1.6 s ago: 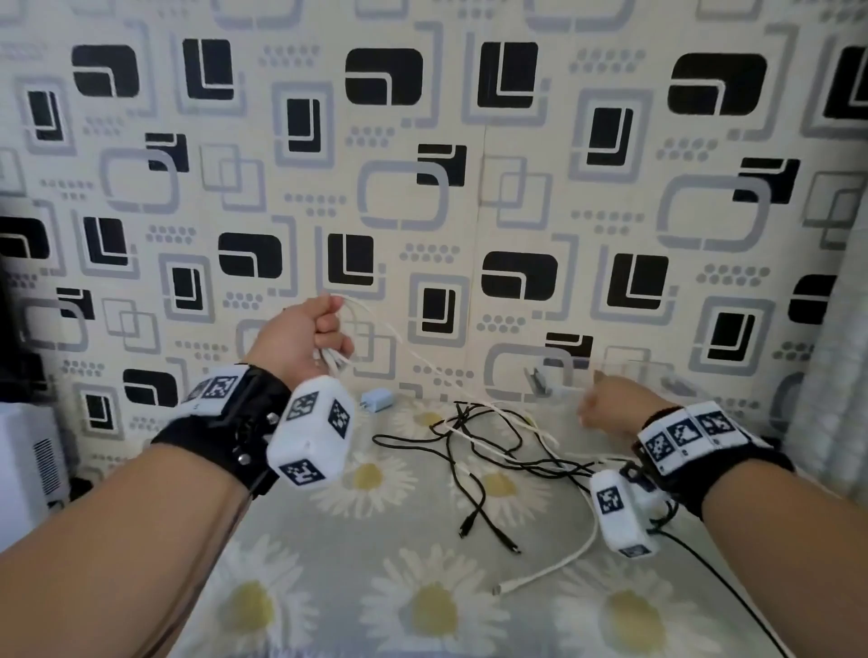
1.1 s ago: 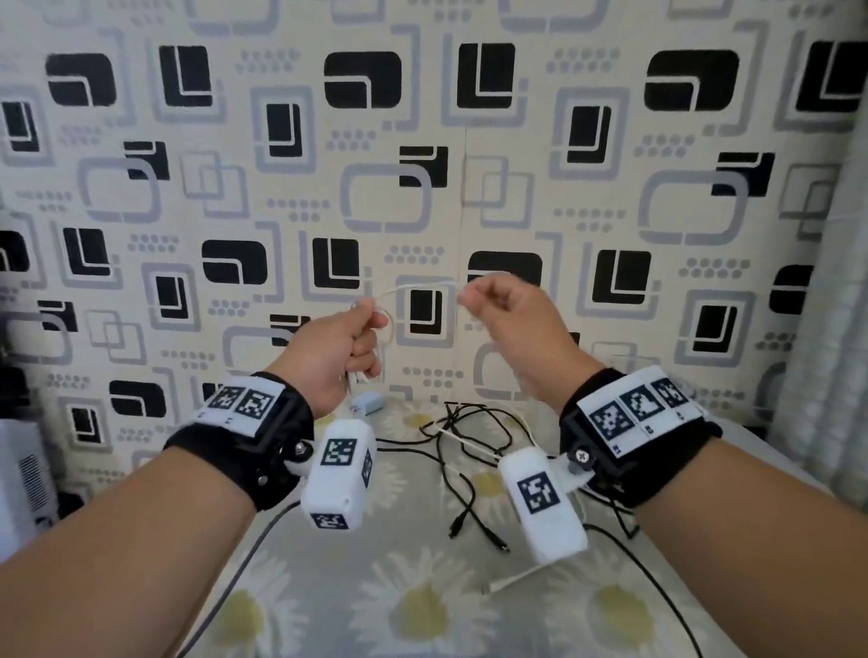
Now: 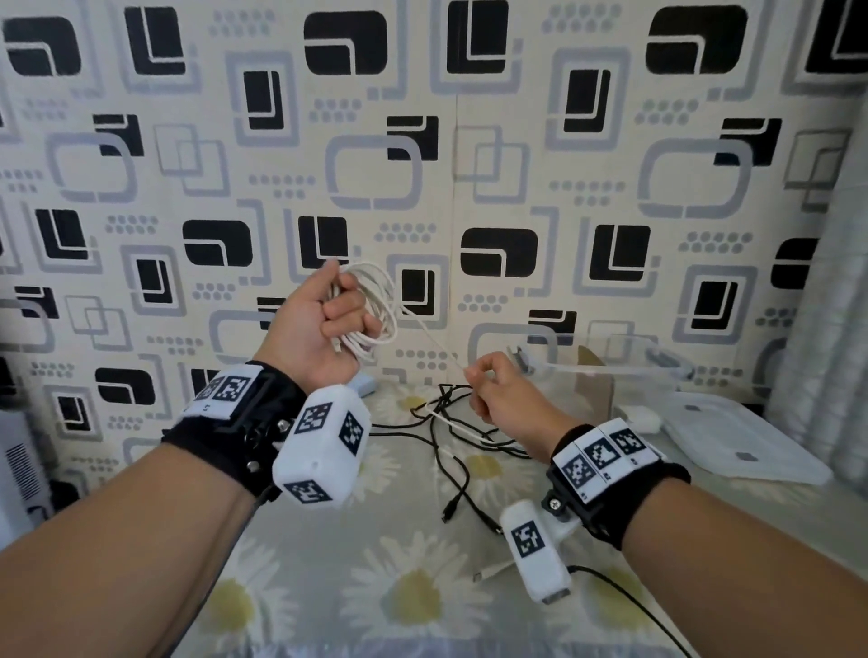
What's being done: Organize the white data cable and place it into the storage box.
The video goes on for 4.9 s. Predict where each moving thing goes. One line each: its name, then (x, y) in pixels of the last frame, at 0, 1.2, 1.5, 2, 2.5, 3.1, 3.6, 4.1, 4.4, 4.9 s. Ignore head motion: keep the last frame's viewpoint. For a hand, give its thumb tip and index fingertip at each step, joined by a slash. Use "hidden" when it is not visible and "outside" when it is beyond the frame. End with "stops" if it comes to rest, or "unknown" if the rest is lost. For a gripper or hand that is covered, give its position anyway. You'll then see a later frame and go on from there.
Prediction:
white data cable: (382, 309) (396, 366) (413, 369) (429, 392) (418, 387) (429, 404) (416, 379) (399, 344) (418, 366) (439, 358)
black cable: (454, 434) (454, 434) (454, 434) (454, 434) (454, 434) (454, 434) (454, 434) (454, 434) (454, 434) (500, 427)
left hand: (335, 258)/(345, 280) (406, 319)/(411, 344) (426, 329)/(432, 385) (461, 403)/(428, 417) (430, 382)/(397, 404) (431, 353)/(416, 411) (393, 324)/(399, 371) (366, 291)/(384, 335) (397, 304)/(408, 354) (418, 304)/(426, 360)
right hand: (466, 365)/(466, 377) (404, 383)/(400, 385) (425, 377)/(441, 369) (440, 393)/(453, 392) (462, 397)/(469, 411) (496, 358)/(483, 376) (506, 354)/(539, 395) (516, 372)/(517, 379) (505, 330)/(505, 339) (515, 329)/(538, 309)

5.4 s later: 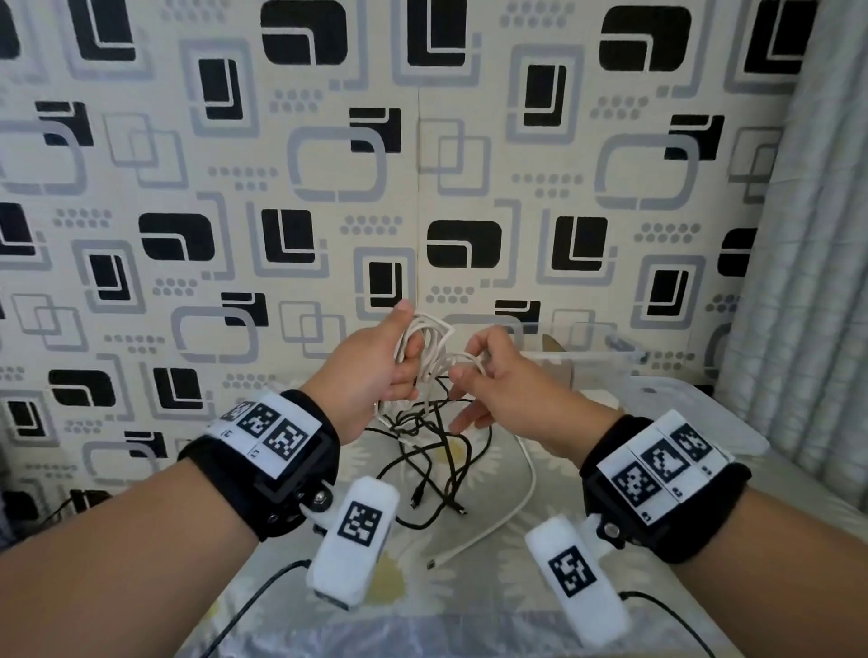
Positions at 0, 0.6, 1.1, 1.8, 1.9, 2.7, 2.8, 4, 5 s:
white data cable: (429, 347) (419, 348) (409, 330) (341, 318) (343, 320) (335, 360) (357, 345) (385, 374) (390, 346)
black cable: (431, 441) (456, 445) (465, 434) (468, 378) (470, 377) (445, 431) stops
left hand: (411, 297)/(414, 354) (401, 299)/(403, 357) (384, 291)/(393, 346) (286, 302)/(298, 332) (275, 309)/(278, 333) (297, 310)/(312, 342) (324, 287)/(338, 325) (376, 328)/(362, 383) (358, 289)/(359, 333)
right hand: (447, 362)/(461, 358) (460, 384)/(488, 370) (495, 381)/(506, 375) (586, 338)/(588, 347) (603, 338)/(603, 347) (552, 354)/(547, 353) (506, 344)/(498, 344) (557, 305)/(540, 326) (460, 375)/(436, 373)

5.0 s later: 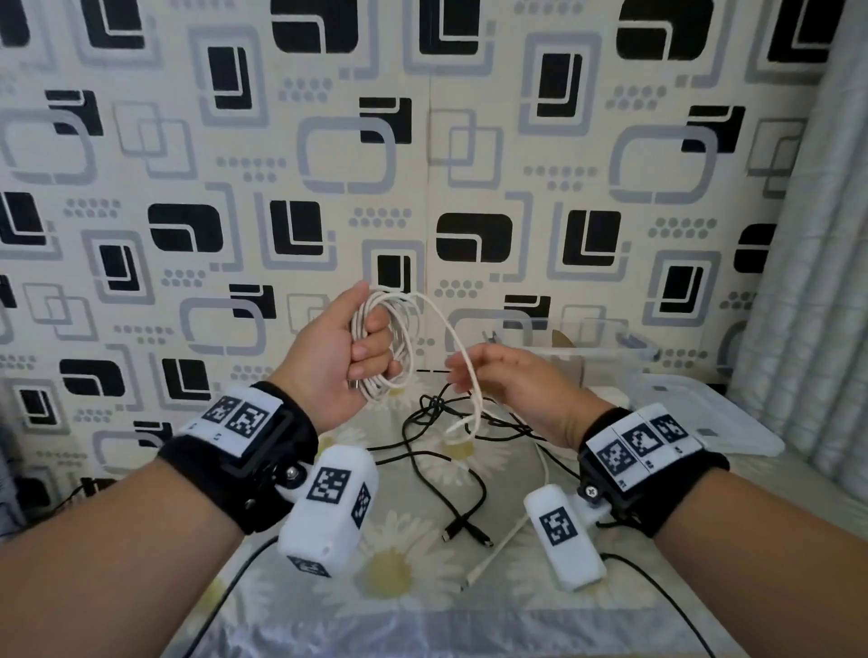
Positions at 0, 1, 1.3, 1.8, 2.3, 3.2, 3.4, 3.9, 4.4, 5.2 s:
white data cable: (400, 339) (396, 354) (403, 363) (414, 330) (403, 334) (409, 391) (427, 394) (434, 376) (437, 395) (438, 420)
left hand: (369, 281)/(369, 326) (370, 289)/(373, 304) (394, 314)/(395, 318) (431, 337)/(426, 343) (417, 343)/(413, 350) (424, 417)/(394, 415) (440, 408)/(410, 419) (438, 367)/(409, 398) (451, 399)/(418, 423) (438, 371)/(417, 406)
right hand: (470, 370)/(446, 368) (414, 431)/(410, 389) (416, 410)/(408, 403) (424, 420)/(435, 419) (453, 369)/(450, 398) (482, 362)/(484, 372) (496, 354)/(500, 365) (452, 390)/(453, 372) (468, 351)/(472, 360) (464, 367)/(470, 373)

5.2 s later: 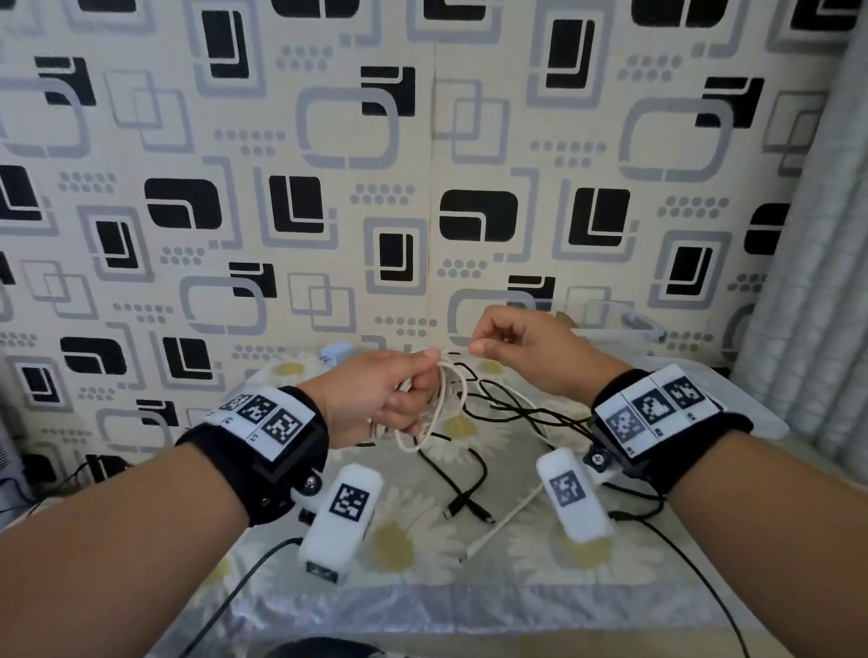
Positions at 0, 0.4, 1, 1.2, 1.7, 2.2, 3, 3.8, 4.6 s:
white data cable: (441, 397) (454, 352) (385, 297) (382, 312) (397, 315) (437, 365) (394, 331) (387, 341) (390, 352)
black cable: (486, 414) (486, 414) (486, 414) (486, 414) (486, 414) (486, 414) (486, 414) (478, 376) (465, 398)
left hand: (441, 349)/(420, 383) (428, 291)/(428, 323) (337, 246)/(345, 268) (334, 254)/(344, 275) (413, 306)/(418, 320) (467, 368)/(438, 395) (397, 321)/(398, 348) (332, 350)/(320, 327) (331, 339)/(316, 338)
right hand: (468, 345)/(474, 351) (469, 327)/(447, 336) (462, 371)/(459, 339) (471, 380)/(446, 360) (454, 383)/(418, 385) (445, 379)/(484, 361) (524, 403)/(523, 410) (558, 406)/(565, 368) (510, 421)/(498, 407)

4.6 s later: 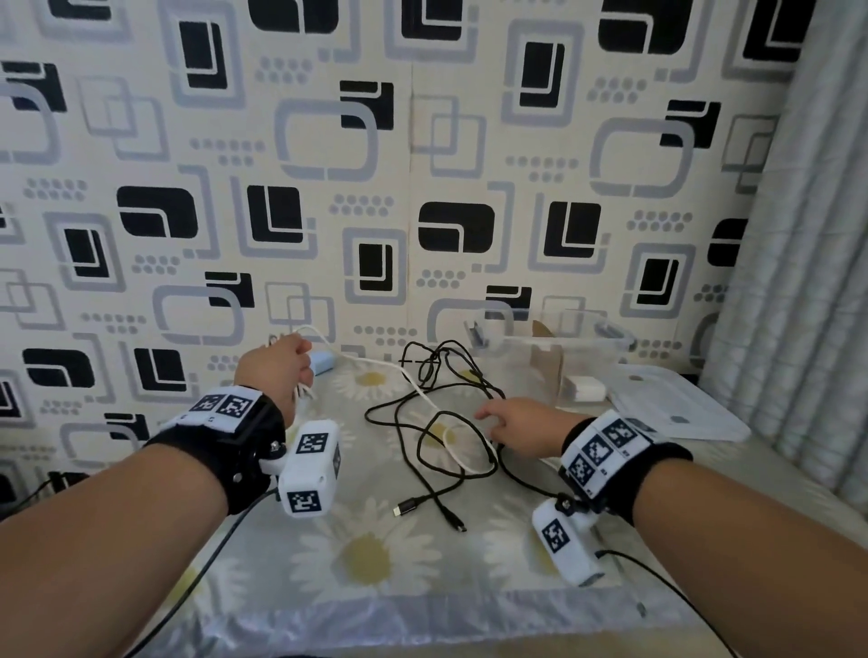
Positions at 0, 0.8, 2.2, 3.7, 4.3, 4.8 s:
white data cable: (369, 362) (384, 306) (380, 332) (395, 358) (352, 325) (374, 352)
black cable: (441, 407) (446, 375) (426, 411) stops
left hand: (308, 349)/(294, 348) (319, 343)/(332, 352) (372, 325)/(380, 345) (376, 307)/(378, 332) (323, 267)/(322, 293) (385, 313)/(380, 325)
right hand: (487, 429)/(476, 415) (497, 326)/(485, 320) (414, 389)/(410, 352) (434, 368)/(419, 395) (444, 411)/(438, 410) (435, 423)/(404, 419)

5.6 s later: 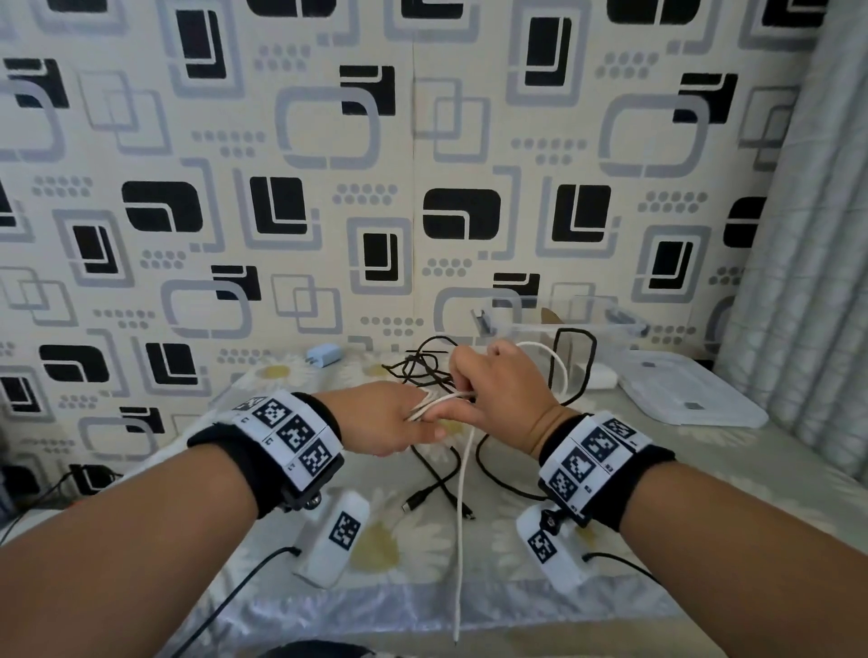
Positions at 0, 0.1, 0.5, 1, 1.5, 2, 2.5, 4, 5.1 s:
white data cable: (431, 406) (430, 401) (424, 410) (389, 347) (383, 345) (376, 327) (325, 352) (342, 326) (403, 368)
black cable: (437, 380) (437, 380) (440, 380) (451, 387) (458, 379) (466, 376) (458, 399) (441, 414) (441, 414)
left hand: (451, 424)/(430, 428) (450, 422)/(418, 432) (432, 376)/(413, 414) (381, 308)/(379, 345) (362, 304)/(369, 334) (314, 303)/(326, 324) (291, 297)/(304, 317) (301, 260)/(313, 283) (422, 383)/(393, 392)
right hand: (428, 407)/(465, 384) (426, 402)/(463, 382) (437, 408)/(455, 360) (459, 402)/(475, 362) (484, 353)/(501, 343) (546, 369)/(556, 374) (553, 428)/(565, 421) (447, 386)/(442, 376) (459, 340)/(468, 347)

